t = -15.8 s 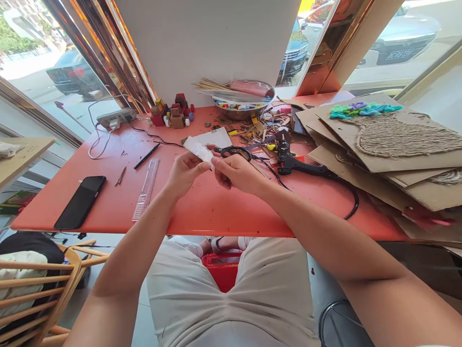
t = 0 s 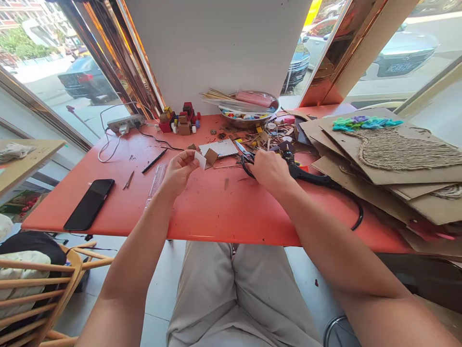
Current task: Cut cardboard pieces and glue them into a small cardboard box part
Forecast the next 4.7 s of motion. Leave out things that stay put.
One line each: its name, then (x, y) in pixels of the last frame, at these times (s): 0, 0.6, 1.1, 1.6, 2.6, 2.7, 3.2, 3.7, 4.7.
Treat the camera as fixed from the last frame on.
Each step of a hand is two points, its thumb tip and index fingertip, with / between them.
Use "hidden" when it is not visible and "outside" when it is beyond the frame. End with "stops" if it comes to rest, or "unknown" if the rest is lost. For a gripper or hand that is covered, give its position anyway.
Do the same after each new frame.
small folded brown-and-white cardboard strip: (206, 158) (208, 169) (213, 174) (217, 174) (218, 174) (218, 173) (218, 175) (218, 175) (209, 159)
left hand: (203, 161)/(196, 156) (197, 164)/(196, 159) (206, 168)/(205, 166) (213, 179)/(213, 164) (217, 180)/(219, 166) (217, 180)/(219, 166) (217, 180)/(218, 167) (217, 180)/(217, 168) (204, 165)/(200, 151)
right hand: (246, 163)/(251, 162) (229, 172)/(219, 169) (217, 183)/(211, 170) (220, 180)/(216, 168) (221, 181)/(218, 172) (221, 181)/(218, 172) (222, 181)/(218, 173) (223, 181)/(218, 173) (219, 181)/(213, 163)

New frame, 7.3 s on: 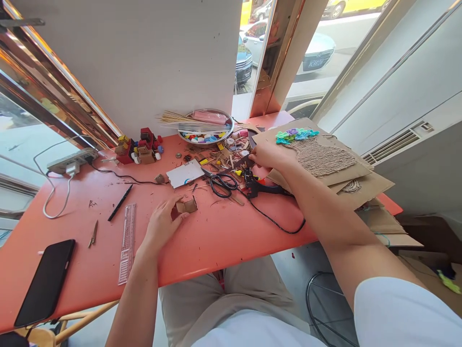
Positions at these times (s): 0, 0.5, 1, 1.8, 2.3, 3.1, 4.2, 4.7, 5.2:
small folded brown-and-white cardboard strip: (188, 205) (188, 206) (187, 206) (185, 205) (184, 205) (174, 201) (184, 204) (188, 207) (175, 189)
black hot glue gun: (258, 187) (258, 187) (258, 187) (271, 177) (260, 179) (258, 188) stops
left hand: (183, 211)/(184, 197) (182, 212)/(184, 199) (182, 211)/(183, 197) (181, 211)/(180, 197) (182, 211)/(179, 196) (173, 206)/(169, 196) (176, 214)/(175, 196) (177, 210)/(182, 191) (177, 199)/(184, 197)
right hand: (246, 158)/(248, 163) (251, 141)/(250, 138) (270, 190)/(261, 186) (276, 187)/(270, 181) (271, 188)/(262, 184) (268, 193)/(262, 186) (211, 213)/(203, 209) (195, 212)/(187, 205) (190, 193)/(185, 191)

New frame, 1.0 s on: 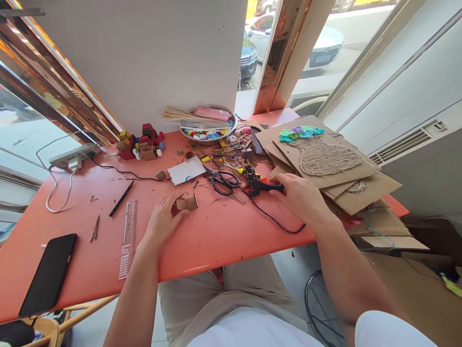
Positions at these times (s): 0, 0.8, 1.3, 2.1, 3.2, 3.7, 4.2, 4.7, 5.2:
small folded brown-and-white cardboard strip: (188, 203) (186, 202) (185, 202) (175, 197) (185, 201) (188, 204) (176, 185) (146, 162) (163, 167)
black-handled scissors: (219, 179) (219, 179) (219, 179) (219, 179) (219, 179) (219, 179) (219, 179) (218, 178) (189, 191)
black hot glue gun: (260, 186) (273, 176) (262, 178) (260, 186) stops
left hand: (182, 208)/(183, 194) (182, 208)/(181, 194) (182, 208)/(179, 193) (173, 203)/(170, 192) (176, 211)/(176, 193) (177, 207)/(182, 188) (177, 196)/(185, 194) (151, 163)/(153, 164) (168, 170)/(170, 170)
right hand: (271, 189)/(263, 185) (279, 186)/(273, 179) (273, 187)/(263, 182) (270, 192)/(264, 185) (211, 211)/(204, 206) (195, 210)/(188, 202) (191, 190)/(186, 188) (226, 181)/(224, 180) (185, 193)/(190, 191)

